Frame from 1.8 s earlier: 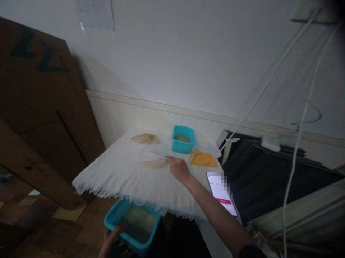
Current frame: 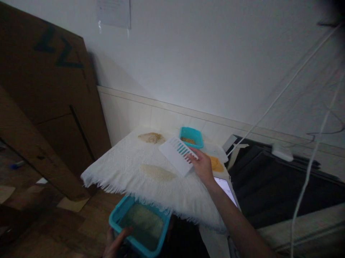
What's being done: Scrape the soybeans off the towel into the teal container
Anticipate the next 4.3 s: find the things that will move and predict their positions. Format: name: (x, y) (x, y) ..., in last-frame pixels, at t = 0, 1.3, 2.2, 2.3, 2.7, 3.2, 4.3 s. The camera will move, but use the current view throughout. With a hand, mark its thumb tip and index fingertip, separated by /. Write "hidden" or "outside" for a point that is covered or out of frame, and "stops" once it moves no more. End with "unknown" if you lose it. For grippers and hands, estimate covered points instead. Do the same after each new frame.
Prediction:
white slotted plastic scraper: (178, 156) (172, 202) (180, 176) (180, 178) (177, 187) (173, 173) (163, 179)
teal container of rice: (140, 225) (140, 225) (136, 223) (135, 223) (136, 223) (133, 221) (133, 221)
left hand: (132, 223)/(122, 222) (133, 222)/(124, 219) (129, 222)/(120, 218) (128, 221)/(120, 218) (127, 220)/(119, 218) (125, 219)/(117, 218) (122, 222)/(115, 219)
right hand: (187, 155)/(185, 150) (180, 191)/(177, 187) (187, 170)/(185, 167) (187, 172)/(186, 168) (184, 179)/(182, 174) (182, 168)/(182, 163) (172, 167)/(171, 162)

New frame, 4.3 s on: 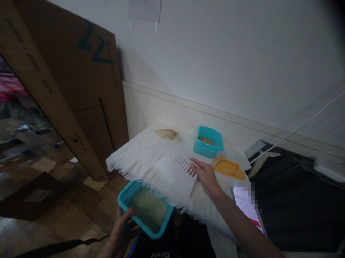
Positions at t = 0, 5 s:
teal container of rice: (146, 208) (209, 142)

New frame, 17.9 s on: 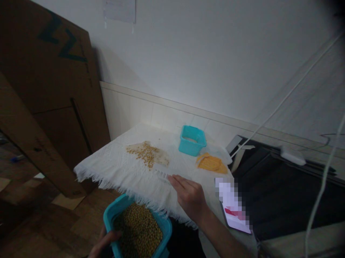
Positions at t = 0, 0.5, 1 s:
white slotted plastic scraper: (162, 177) (165, 169) (162, 163)
right hand: (181, 185)/(166, 177) (185, 179)/(171, 170) (178, 171)/(167, 166)

